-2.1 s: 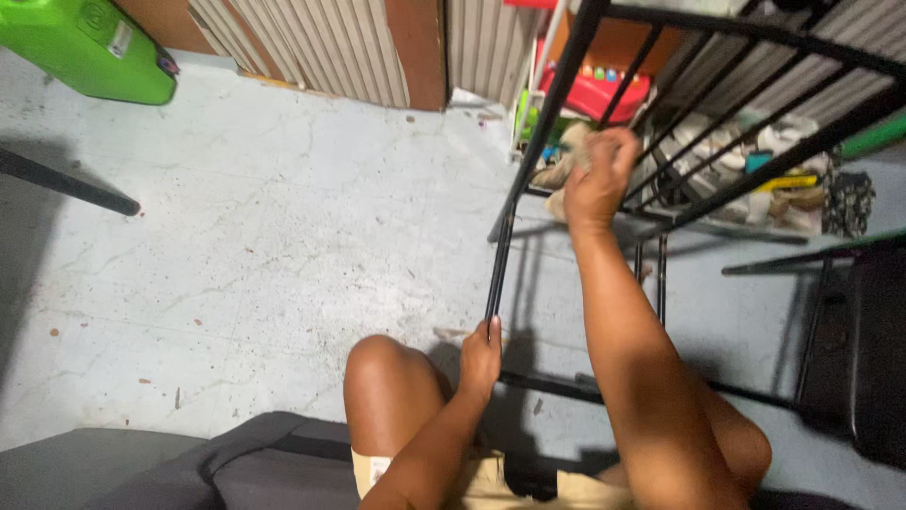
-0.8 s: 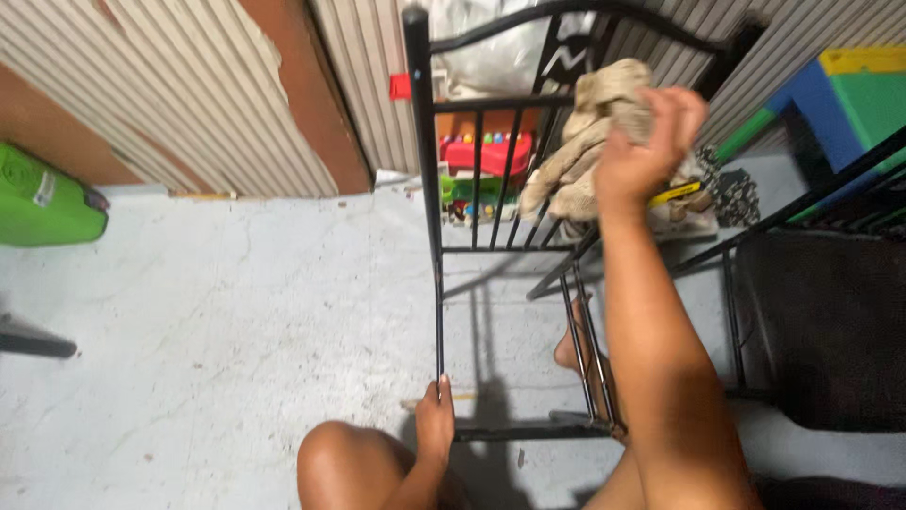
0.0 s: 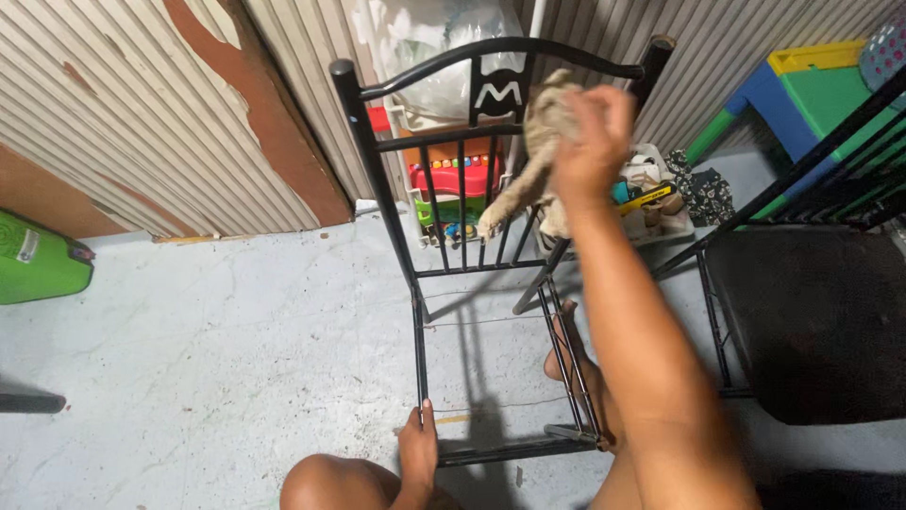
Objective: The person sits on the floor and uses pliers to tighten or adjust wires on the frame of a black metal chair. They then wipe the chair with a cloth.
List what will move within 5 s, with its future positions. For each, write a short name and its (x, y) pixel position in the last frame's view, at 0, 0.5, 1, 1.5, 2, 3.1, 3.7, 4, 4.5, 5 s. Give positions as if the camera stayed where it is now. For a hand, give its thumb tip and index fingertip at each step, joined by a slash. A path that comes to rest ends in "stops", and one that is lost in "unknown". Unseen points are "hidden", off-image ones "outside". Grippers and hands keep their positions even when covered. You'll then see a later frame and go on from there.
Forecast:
black metal chair frame without seat: (484, 268) (484, 269) (476, 273) (486, 271) (482, 272) (493, 271) (489, 272) (487, 267) (493, 274) (461, 272)
beige cloth: (542, 149) (601, 151) (423, 64) (543, 130) (622, 117) (567, 400) (439, 466) (465, 474) (543, 456) (557, 429)
left hand: (425, 403)/(426, 415) (424, 406)/(425, 421) (429, 403)/(425, 412) (429, 403)/(430, 417) (425, 407)/(427, 423) (421, 400)/(421, 415) (418, 401)/(427, 417) (416, 400)/(426, 417) (419, 293)/(390, 276) (385, 239)/(378, 238)
right hand: (571, 129)/(569, 100) (663, 123)/(674, 124) (447, 72)/(413, 52) (594, 84)/(570, 31) (641, 88)/(687, 58) (581, 405)/(591, 405) (458, 476)/(454, 467) (483, 479)/(480, 449) (556, 456)/(554, 446) (573, 424)/(567, 418)

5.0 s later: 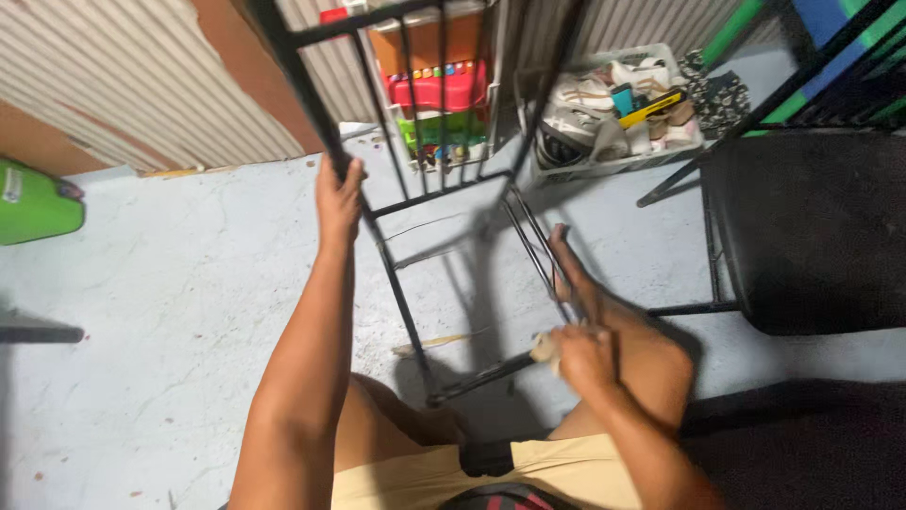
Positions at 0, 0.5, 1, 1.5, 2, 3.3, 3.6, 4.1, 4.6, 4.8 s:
black metal chair frame without seat: (444, 194) (397, 240) (411, 255) (406, 275) (405, 279) (419, 263) (416, 262) (514, 206) outside outside
beige cloth: (545, 348) (571, 230) (624, 264) (460, 317) (520, 322) (566, 308) (583, 299) (711, 376) outside outside
left hand: (360, 159)/(353, 159) (333, 239)/(322, 248) (355, 216)/(355, 233) (347, 221)/(344, 230) (349, 219)/(348, 223) (396, 235)/(392, 252) (412, 265)/(403, 279) (336, 225)/(332, 228) outside unknown
right hand: (561, 344)/(556, 338) (585, 224)/(573, 216) (653, 247)/(670, 230) (476, 300)/(488, 287) (526, 329)/(524, 299) (580, 277)/(600, 265) (594, 273)/(605, 259) (757, 344)/(806, 321) outside outside

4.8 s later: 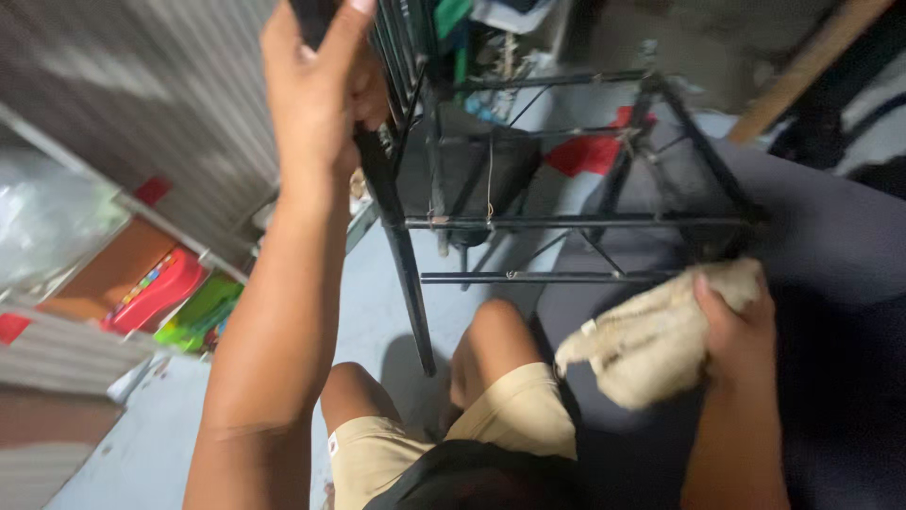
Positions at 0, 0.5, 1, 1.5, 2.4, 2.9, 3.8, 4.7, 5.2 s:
black metal chair frame without seat: (446, 149) (451, 138) (426, 152) (408, 166) (473, 112) (465, 114) (489, 120) (492, 119) (496, 119)
beige cloth: (654, 340) (668, 258) (569, 256) (556, 255) (537, 247) (531, 240) (454, 293) (688, 243) (678, 317)
left hand: (361, 2)/(343, 19) outside (337, 19)/(275, 5) (407, 243)/(391, 231) (463, 181)/(436, 159) (448, 177)/(426, 159) (473, 194)/(454, 175) (465, 201)/(450, 189) (476, 199)/(458, 186)
right hand: (699, 283)/(711, 277) (679, 224)/(734, 215) (548, 221)/(583, 205) (542, 217)/(589, 193) (562, 235)/(569, 181) (535, 232)/(537, 195) (447, 310)/(446, 297) (702, 238)/(731, 216) (688, 290)/(717, 272)

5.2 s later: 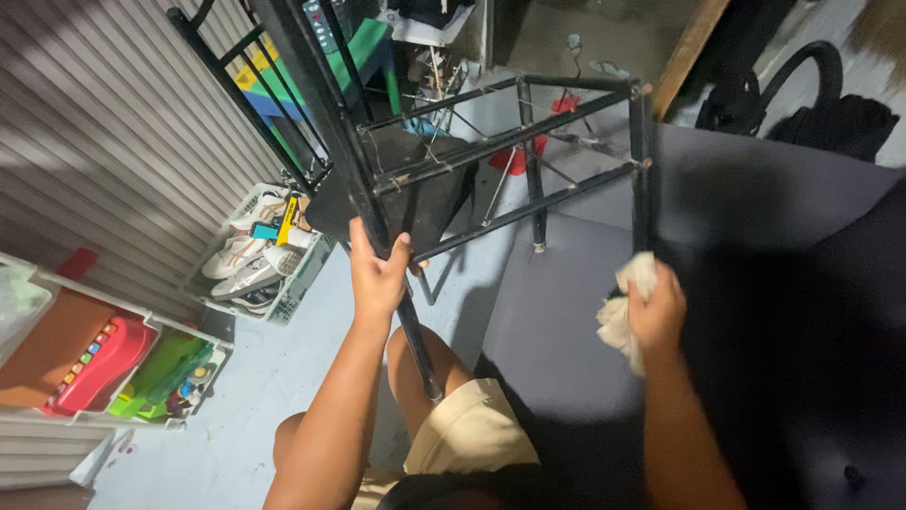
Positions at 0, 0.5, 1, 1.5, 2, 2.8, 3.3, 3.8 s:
black metal chair frame without seat: (411, 153) (411, 157) (441, 153) (415, 159) (441, 159) (468, 168) (424, 181) (425, 179)
beige cloth: (626, 309) (613, 320) (601, 354) (513, 353) (388, 234) (408, 256) (554, 221) (530, 242)
left hand: (405, 233)/(385, 223) (404, 237)/(385, 228) (435, 252)/(419, 221) (425, 253)/(402, 234) (462, 269)/(428, 237) (477, 286)/(451, 249) (429, 293)/(404, 273) (436, 301)/(410, 287)
right hand: (630, 282)/(653, 261) (612, 296)/(637, 281) (611, 332)/(629, 322) (518, 324)/(529, 314) (382, 230)/(398, 210) (396, 260)/(407, 245) (560, 201)/(566, 203) (534, 221)/(551, 208)

